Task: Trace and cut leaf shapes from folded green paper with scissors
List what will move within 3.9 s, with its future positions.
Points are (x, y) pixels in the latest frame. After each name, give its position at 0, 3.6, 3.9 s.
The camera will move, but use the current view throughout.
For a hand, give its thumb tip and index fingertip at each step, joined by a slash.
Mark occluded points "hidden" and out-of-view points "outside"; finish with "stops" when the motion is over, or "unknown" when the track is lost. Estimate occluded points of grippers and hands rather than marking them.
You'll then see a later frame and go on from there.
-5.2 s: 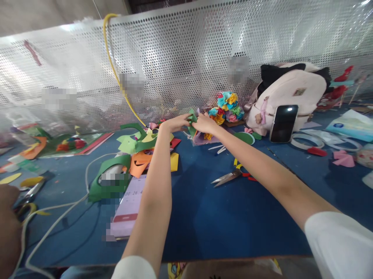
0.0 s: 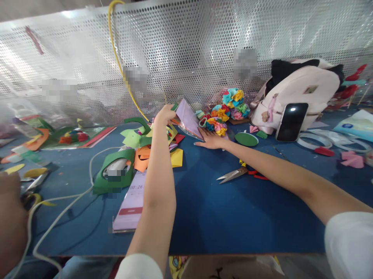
stack of green and orange paper sheets: (174, 111) hidden (153, 74)
lilac paper sheet: (188, 119) (187, 132) (188, 125)
right hand: (196, 144)/(195, 134) (187, 120)/(187, 116) (188, 111)/(189, 111)

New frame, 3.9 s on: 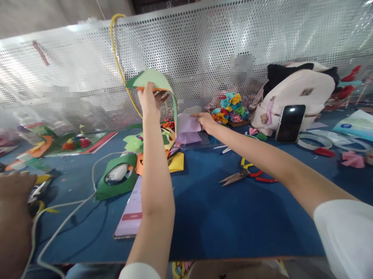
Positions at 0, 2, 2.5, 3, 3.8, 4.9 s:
stack of green and orange paper sheets: (154, 82) (158, 61) (180, 77) (204, 95) (213, 116) (216, 89)
lilac paper sheet: (188, 129) hidden (176, 118) stops
left hand: (155, 84)/(151, 80) (126, 53)/(123, 45) (159, 60)/(156, 64) unknown

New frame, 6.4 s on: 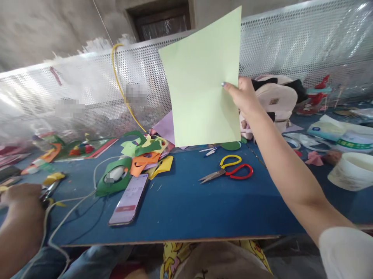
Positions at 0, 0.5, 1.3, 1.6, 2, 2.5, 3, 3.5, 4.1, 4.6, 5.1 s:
stack of green and orange paper sheets: (201, 92) (196, 103) (208, 201) (205, 203) (208, 204) (205, 207) (208, 208) stops

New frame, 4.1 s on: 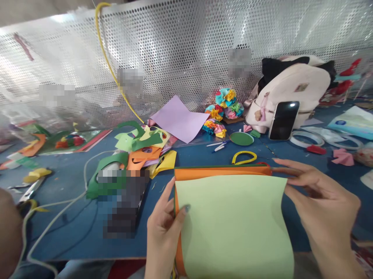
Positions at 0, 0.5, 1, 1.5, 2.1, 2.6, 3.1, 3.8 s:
stack of green and orange paper sheets: (233, 221) (232, 220) (232, 221) (232, 220) (230, 220) (228, 229) stops
left hand: (186, 204)/(169, 180) (186, 205)/(169, 180) (186, 202)/(174, 182) (185, 208)/(187, 202) (184, 213)/(191, 210) (186, 211)/(198, 211) (186, 211)/(199, 210) (187, 213)/(198, 216)
right hand: (276, 178)/(289, 189) (281, 179)/(282, 182) (280, 179)/(284, 181) (281, 173)/(279, 172) (272, 180)/(264, 172) (239, 214)/(223, 195) (221, 235)/(210, 190) (227, 219)/(217, 193)

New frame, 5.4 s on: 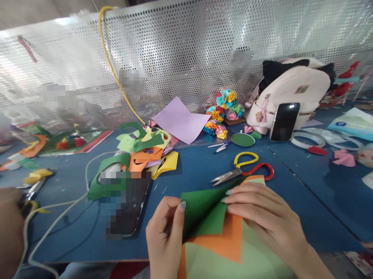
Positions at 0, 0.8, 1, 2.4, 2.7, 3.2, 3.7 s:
stack of green and orange paper sheets: (227, 236) (262, 190) (253, 176) (251, 171) (249, 174) (248, 172) (239, 184)
left hand: (182, 202)/(184, 217) (183, 231)/(189, 211) (195, 198)/(194, 195) (191, 195)/(185, 181) (188, 195)/(184, 182) (186, 194)/(181, 180) (185, 195)/(186, 187)
right hand: (241, 207)/(227, 212) (326, 133)/(328, 132) (334, 145)/(337, 146) (288, 184)/(282, 164) (287, 183)/(280, 167) (282, 185)/(274, 171) (282, 189)/(273, 181)

